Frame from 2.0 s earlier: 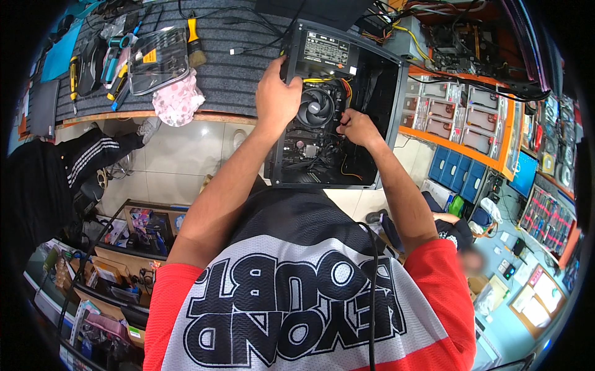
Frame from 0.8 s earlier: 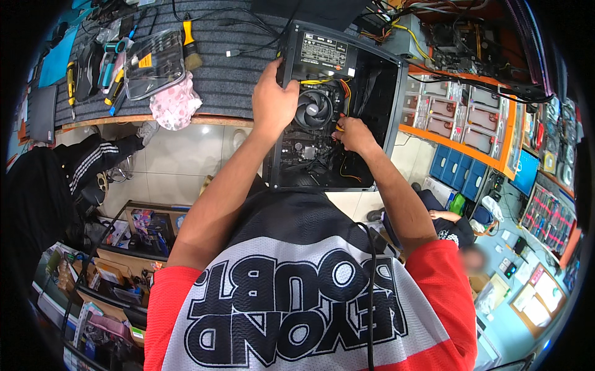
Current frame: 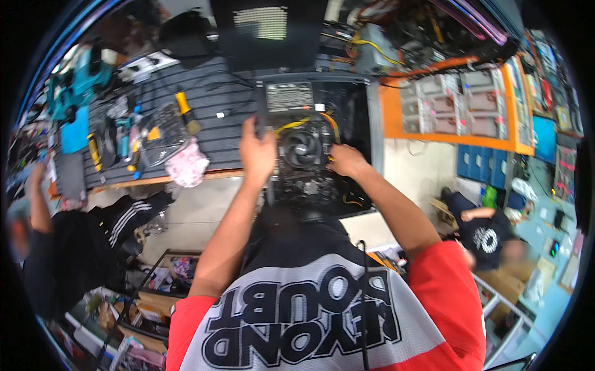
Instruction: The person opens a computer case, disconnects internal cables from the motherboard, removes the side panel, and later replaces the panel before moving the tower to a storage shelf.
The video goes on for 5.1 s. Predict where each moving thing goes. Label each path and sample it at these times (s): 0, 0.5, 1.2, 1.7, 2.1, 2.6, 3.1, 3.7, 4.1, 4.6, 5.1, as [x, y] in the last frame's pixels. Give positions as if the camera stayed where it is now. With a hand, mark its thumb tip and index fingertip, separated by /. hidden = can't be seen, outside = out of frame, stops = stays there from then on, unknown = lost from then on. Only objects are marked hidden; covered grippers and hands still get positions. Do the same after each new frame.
open black computer case: [318, 147] [319, 143] [320, 144] [320, 144] [320, 144] [320, 144] [320, 144] [341, 140] [335, 143] [328, 146] [308, 142]
black cable with plug: [240, 108] [240, 108] [240, 108] [249, 82] [219, 115] [194, 160] [208, 159] [243, 112] [245, 110] [257, 105] hidden
left hand: [268, 132]/[258, 118] [272, 122]/[261, 110] [215, 95]/[199, 108] [241, 94]/[244, 80] [232, 113]/[227, 111] [239, 139]/[237, 130] [243, 156]/[242, 146] [262, 112]/[262, 111] [262, 111]/[262, 111] [265, 110]/[262, 110] [268, 99]/[259, 107]
right hand: [331, 169]/[335, 158] [330, 169]/[336, 159] [391, 177]/[391, 163] [387, 190]/[389, 175] [357, 179]/[358, 164] [240, 185]/[240, 167] [318, 148]/[325, 131] [391, 134]/[393, 135] [388, 135]/[390, 135] [389, 135]/[384, 136] [376, 91]/[356, 95]

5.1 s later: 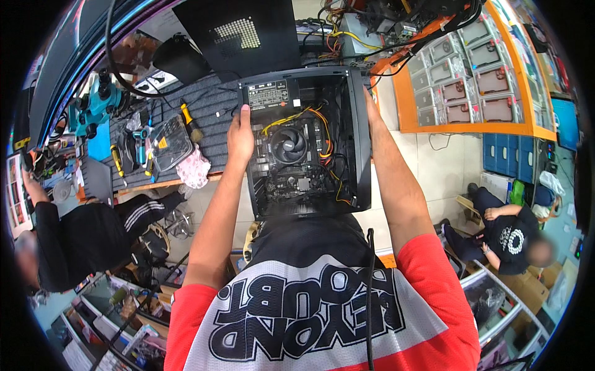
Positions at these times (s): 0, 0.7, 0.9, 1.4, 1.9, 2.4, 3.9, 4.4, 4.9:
right hand: [363, 81]/[349, 88] [361, 86]/[351, 90] [363, 86]/[351, 93] [358, 90]/[350, 91] [360, 89]/[354, 86] [360, 89]/[355, 87] [349, 70]/[339, 78] stops

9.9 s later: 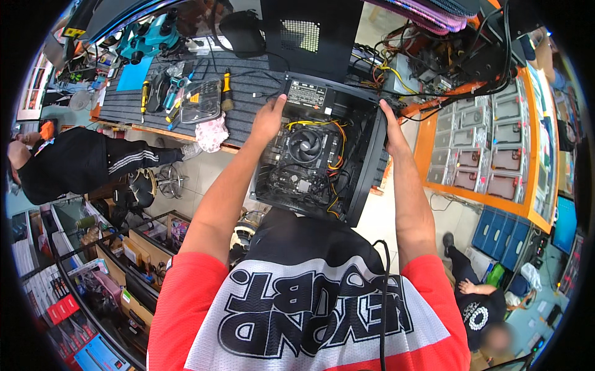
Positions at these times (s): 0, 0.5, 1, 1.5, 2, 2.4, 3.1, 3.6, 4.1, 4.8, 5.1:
black cable with plug: hidden hidden hidden hidden hidden hidden hidden [275, 92] [263, 104] [270, 79] [270, 79]
left hand: [284, 95]/[280, 101] [282, 96]/[279, 100] [282, 96]/[278, 102] [284, 95]/[279, 102] [282, 95]/[279, 102] [282, 96]/[278, 102] [284, 93]/[279, 100] [288, 89]/[287, 101] [273, 103]/[275, 104] [303, 87]/[295, 82] [295, 88]/[291, 81]
right hand: [385, 102]/[374, 103] [384, 103]/[375, 105] [383, 103]/[375, 106] [386, 103]/[377, 105] [384, 102]/[372, 107] [384, 103]/[373, 107] [384, 100]/[375, 104] [376, 105]/[398, 103] [379, 113]/[403, 107] [401, 117]/[387, 121] [396, 111]/[381, 116]

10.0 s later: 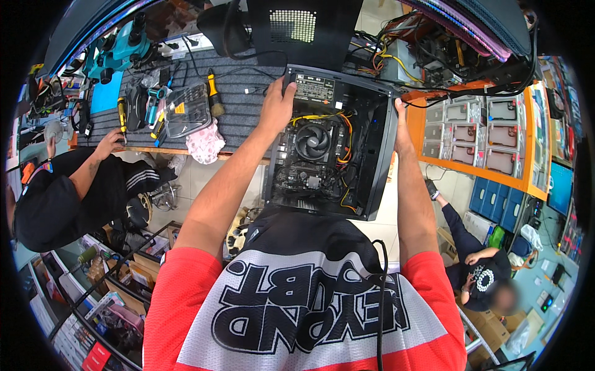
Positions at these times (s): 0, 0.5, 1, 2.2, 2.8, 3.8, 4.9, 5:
left hand: [293, 85]/[287, 78] [294, 84]/[287, 78] [293, 84]/[287, 78] [293, 84]/[286, 77] [262, 96]/[265, 94] [246, 102]/[261, 93] [247, 78]/[237, 73] [262, 82]/[251, 73]
right hand: [401, 100]/[379, 103] [401, 99]/[381, 104] [401, 99]/[382, 102] [400, 99]/[381, 104] [386, 99]/[404, 91] [388, 100]/[406, 94] [385, 99]/[401, 93] [389, 103]/[405, 97]

